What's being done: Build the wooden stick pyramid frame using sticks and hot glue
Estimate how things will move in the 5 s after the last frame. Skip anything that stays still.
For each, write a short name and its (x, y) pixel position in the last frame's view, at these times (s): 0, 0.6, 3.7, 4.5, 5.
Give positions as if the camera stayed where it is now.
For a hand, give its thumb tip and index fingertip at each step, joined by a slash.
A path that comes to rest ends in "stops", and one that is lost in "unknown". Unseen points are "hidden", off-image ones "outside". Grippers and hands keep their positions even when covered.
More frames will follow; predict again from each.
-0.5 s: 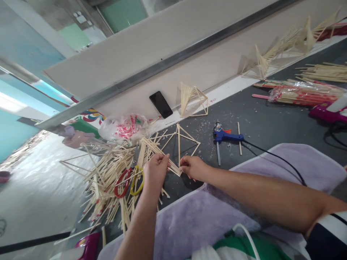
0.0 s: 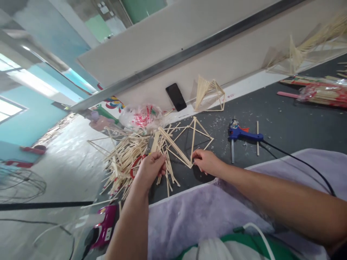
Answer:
left hand: (168, 155)/(165, 163) (169, 174)/(167, 179) unknown

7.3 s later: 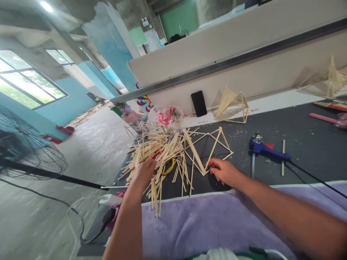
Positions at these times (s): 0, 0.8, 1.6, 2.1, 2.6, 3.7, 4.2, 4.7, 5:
thin wooden stick: hidden (146, 160) (188, 161) (185, 169) (181, 181) (182, 176) (181, 174) stops
left hand: (156, 162)/(156, 168) (158, 167)/(158, 165) (180, 177)/(184, 157) (190, 183)/(194, 181) (167, 174)/(161, 162) (193, 181)/(196, 174) (185, 178)/(183, 184) (188, 178)/(190, 173) (184, 172)/(187, 172)
right hand: (212, 171)/(206, 168) (213, 169)/(210, 168) (207, 179)/(210, 185) (207, 185)/(208, 191) (208, 196)/(207, 203) (205, 194)/(201, 197) (205, 193)/(202, 195) (204, 191)/(203, 195) (205, 183)/(204, 193)

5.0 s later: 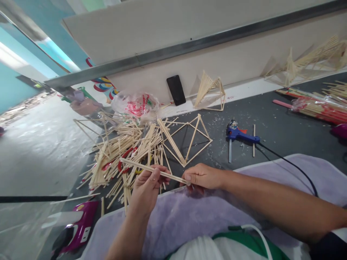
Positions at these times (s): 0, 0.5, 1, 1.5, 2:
thin wooden stick: (155, 170) (153, 170) (148, 174) (145, 176) (160, 171)
left hand: (160, 171)/(163, 169) (155, 168)/(159, 166) (157, 174)/(158, 168) (155, 176)/(157, 171) (160, 169)/(163, 164)
right hand: (184, 179)/(184, 189) (184, 185)/(189, 189) (184, 177)/(189, 182) (186, 171)/(189, 178) (186, 189)/(188, 188)

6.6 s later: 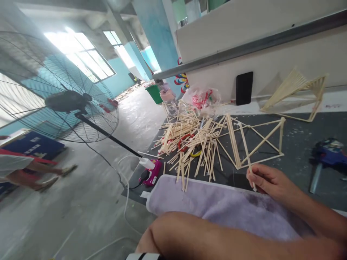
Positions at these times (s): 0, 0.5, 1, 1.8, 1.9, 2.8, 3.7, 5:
thin wooden stick: (247, 155) (268, 149) (294, 140) (281, 137) (283, 137) (278, 138) (244, 165) (259, 161)

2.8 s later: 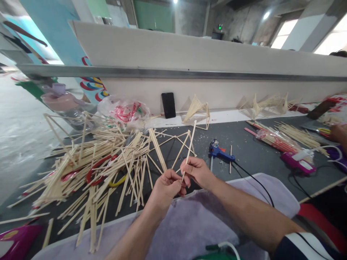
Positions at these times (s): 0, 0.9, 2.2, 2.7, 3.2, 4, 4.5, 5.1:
thin wooden stick: (189, 150) (168, 184) (182, 173) (179, 175) (174, 180) (170, 178) (157, 172) (154, 176)
left hand: (185, 181)/(179, 182) (152, 163)/(152, 158) (151, 166)/(151, 168) (149, 167)/(149, 172) (129, 162)/(131, 164) (144, 168)/(146, 167) unknown
right hand: (184, 166)/(184, 172) (176, 202)/(180, 206) (190, 181)/(197, 181) (189, 183)/(196, 183) (191, 190)/(195, 190) (185, 188)/(192, 188) (177, 181)/(182, 187) (176, 182)/(178, 188)

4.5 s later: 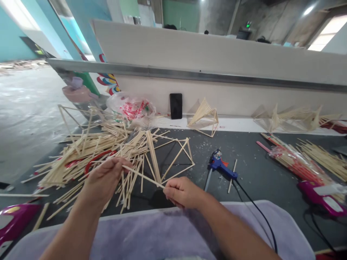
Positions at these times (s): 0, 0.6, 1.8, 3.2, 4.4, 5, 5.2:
thin wooden stick: (146, 178) (142, 183) (157, 157) (156, 159) (159, 158) stops
right hand: (165, 192)/(170, 200) (164, 193)/(166, 199) (170, 181)/(170, 185) (162, 183)/(162, 183) (171, 187)/(168, 185) stops

